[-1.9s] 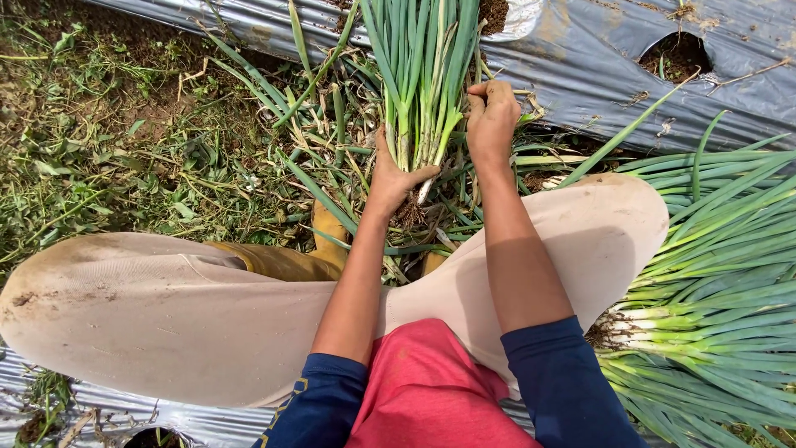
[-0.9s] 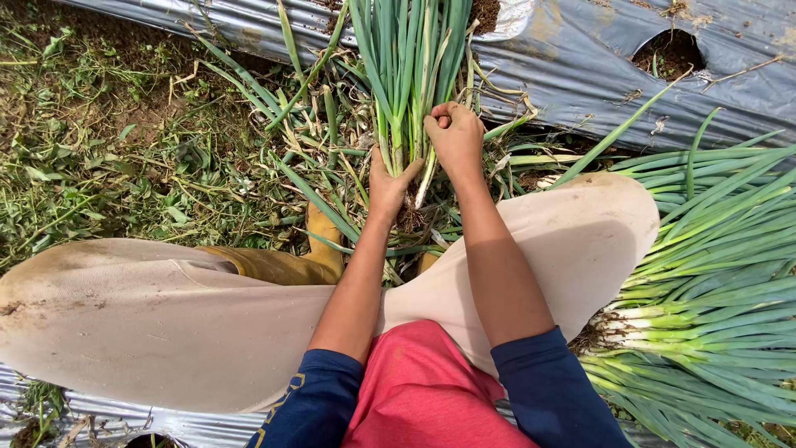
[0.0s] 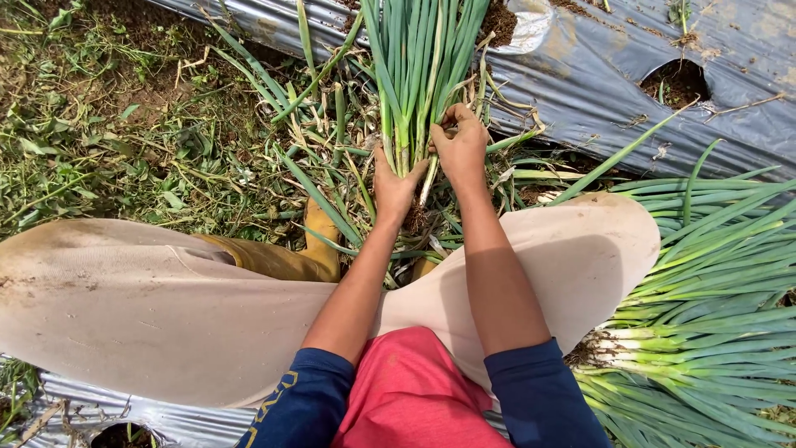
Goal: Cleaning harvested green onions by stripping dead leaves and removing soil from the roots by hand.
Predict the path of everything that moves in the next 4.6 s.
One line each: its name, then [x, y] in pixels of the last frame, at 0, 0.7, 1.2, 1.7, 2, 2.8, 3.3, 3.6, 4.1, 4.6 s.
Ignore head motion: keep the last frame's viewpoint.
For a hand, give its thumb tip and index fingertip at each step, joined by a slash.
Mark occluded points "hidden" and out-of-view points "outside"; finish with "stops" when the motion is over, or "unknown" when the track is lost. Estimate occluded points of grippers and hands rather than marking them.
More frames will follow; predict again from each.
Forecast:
bunch of green onions: [414, 93] [415, 85] [417, 84] [406, 80] [405, 77] [408, 72] [410, 6] [448, 48] [443, 77] [448, 81]
wilted yellow-green onion leaf: hidden hidden [522, 66] [521, 33] [512, 80] [579, 23] hidden hidden hidden hidden
left hand: [428, 159]/[379, 146] [425, 164]/[377, 148] [435, 154]/[385, 141] [424, 150]/[377, 141] [422, 144]/[371, 138] [420, 164]/[367, 148] [419, 123]/[364, 73] [426, 142]/[411, 119] [416, 121]/[412, 100] [428, 121]/[415, 111]
right hand: [435, 127]/[441, 124] [471, 103]/[476, 101] [480, 93]/[512, 92] [428, 113]/[440, 114] [440, 104]/[446, 112] [506, 60]/[517, 52] [464, 86]/[455, 76] [414, 114]/[449, 122] [430, 154]/[450, 145] [446, 127]/[468, 124]

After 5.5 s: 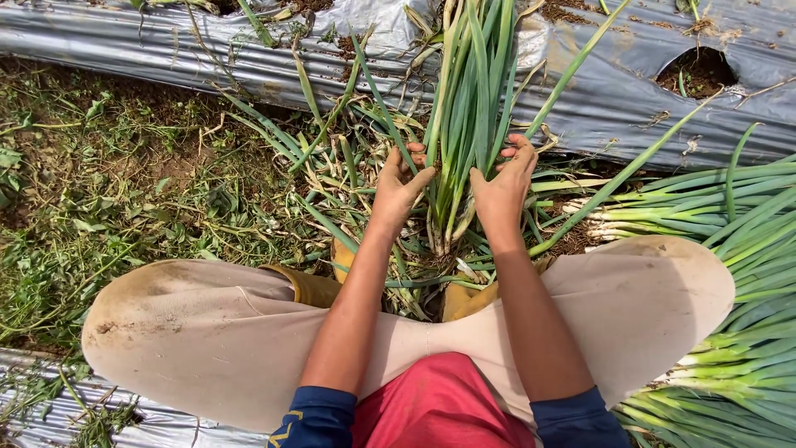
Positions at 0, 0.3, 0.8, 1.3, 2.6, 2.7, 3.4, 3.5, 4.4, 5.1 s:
bunch of green onions: [463, 131] [457, 128] [463, 131] [475, 134] [486, 136] [485, 137] [479, 140] stops
left hand: [434, 172]/[422, 151] [429, 166]/[422, 150] [431, 171]/[427, 156] [447, 200]/[440, 189] [446, 209]/[435, 193] [449, 209]/[437, 192] [445, 190]/[440, 178] [446, 188]/[442, 183] [431, 180]/[422, 184] [427, 174]/[404, 172]
right hand: [477, 172]/[512, 138] [448, 180]/[452, 171] [443, 188]/[450, 172] [451, 188]/[456, 183] [459, 164]/[461, 154] [460, 163]/[463, 155] [449, 164]/[452, 159] [453, 166]/[449, 163] [458, 177]/[456, 174] [453, 176]/[453, 173]

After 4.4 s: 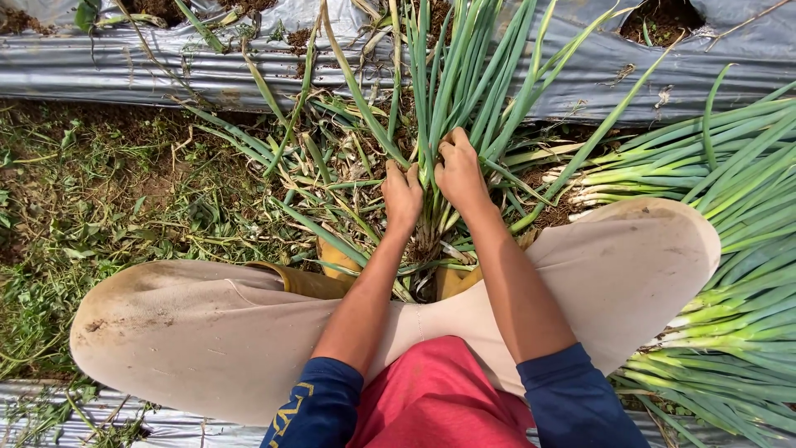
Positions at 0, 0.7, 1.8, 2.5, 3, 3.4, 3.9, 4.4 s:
bunch of green onions: [450, 118] [454, 119] [459, 116] [480, 129] stops
long green onion leaf with a dry tip: [361, 100] [356, 112] [335, 139] stops
left hand: [414, 166]/[406, 171] [409, 160]/[387, 161] [434, 159]/[416, 154] [444, 138]/[444, 132] [438, 106]/[439, 93] [425, 96]/[430, 85] [427, 89]/[429, 82] [491, 49]/outside
right hand: [440, 159]/[438, 156] [436, 159]/[435, 156] [451, 155]/[467, 123] [494, 118]/[460, 120] [496, 111]/[465, 118] [497, 101]/[471, 112] [497, 92]/[481, 109] [507, 119]/[485, 106]

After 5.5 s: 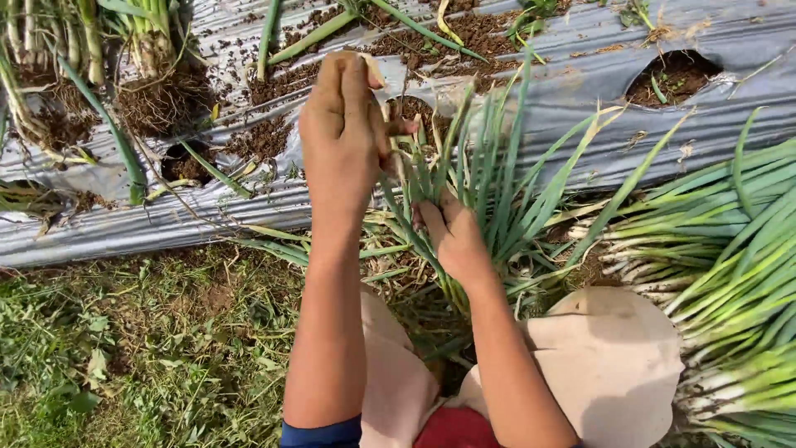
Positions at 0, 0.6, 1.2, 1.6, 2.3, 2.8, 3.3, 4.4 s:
bunch of green onions: [466, 199] [446, 236] [470, 214] [464, 215] [464, 228] [463, 224] [461, 214] [441, 199]
left hand: [351, 64]/[380, 82] [462, 203]/[470, 193] [510, 193]/[488, 168] [504, 172]/[499, 165] [493, 161]/[515, 159] [506, 160]/[523, 174] [204, 223]/[221, 204] [94, 338]/[129, 303]
right hand: [426, 207]/[414, 208] [541, 193]/[554, 185] [528, 169]/[522, 167] [524, 158]/[522, 147] [527, 152]/[516, 159] [505, 155]/[504, 146] [524, 150]/[530, 136] [487, 99]/[492, 93]

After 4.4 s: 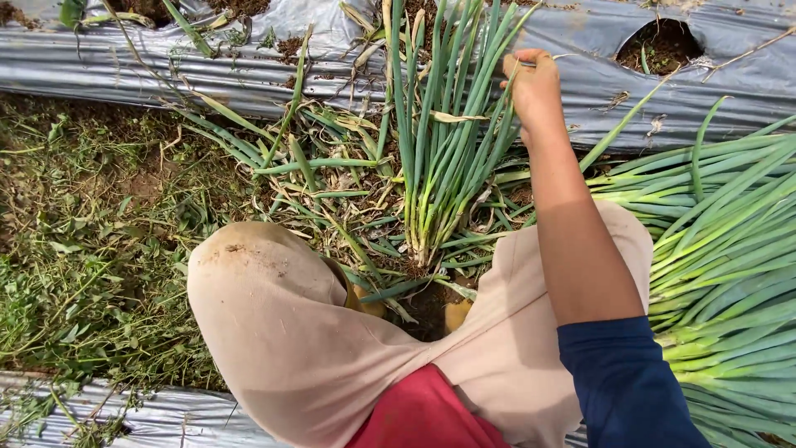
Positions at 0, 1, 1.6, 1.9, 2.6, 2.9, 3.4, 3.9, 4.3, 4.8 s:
bunch of green onions: [445, 149] [456, 169] [455, 169] [454, 171] [453, 177] [454, 175] [453, 174] [454, 168] [454, 177] [454, 177]
left hand: [93, 98]/[139, 82] [462, 50]/[449, 23] [430, 19]/[449, 21] [420, 19]/[439, 22] [456, 82]/[453, 80] [465, 79]/[464, 78] [456, 70]/[459, 71] [456, 67]/[456, 58] [395, 5]/outside [397, 211]/[396, 203]
right hand: [507, 62]/[512, 59] [517, 52]/[504, 46] [493, 72]/[498, 56] [492, 75]/[496, 52] [484, 72]/[496, 80] [490, 68]/[491, 62] [497, 66]/[498, 69] [487, 59]/[486, 66] [514, 65]/[529, 20] [462, 241]/[503, 243]

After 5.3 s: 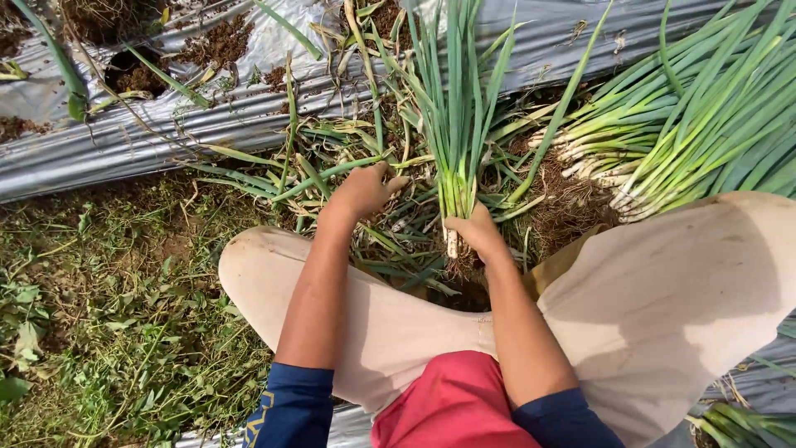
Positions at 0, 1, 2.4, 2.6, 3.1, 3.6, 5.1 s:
bunch of green onions: [458, 137] [425, 129] [423, 133] [419, 135] [420, 132] [421, 132] [431, 137]
left hand: [402, 176]/[383, 171] [426, 155]/[413, 148] [415, 151]/[397, 155] [414, 152]/[396, 155] [410, 144]/[381, 143] [414, 150]/[404, 144] [421, 140]/[384, 145]
right hand: [439, 223]/[455, 200] [457, 166]/[473, 148] [460, 123]/[465, 113] [463, 126]/[469, 114] [480, 101]/[472, 97] [440, 76]/[439, 74] [427, 19]/[426, 4]

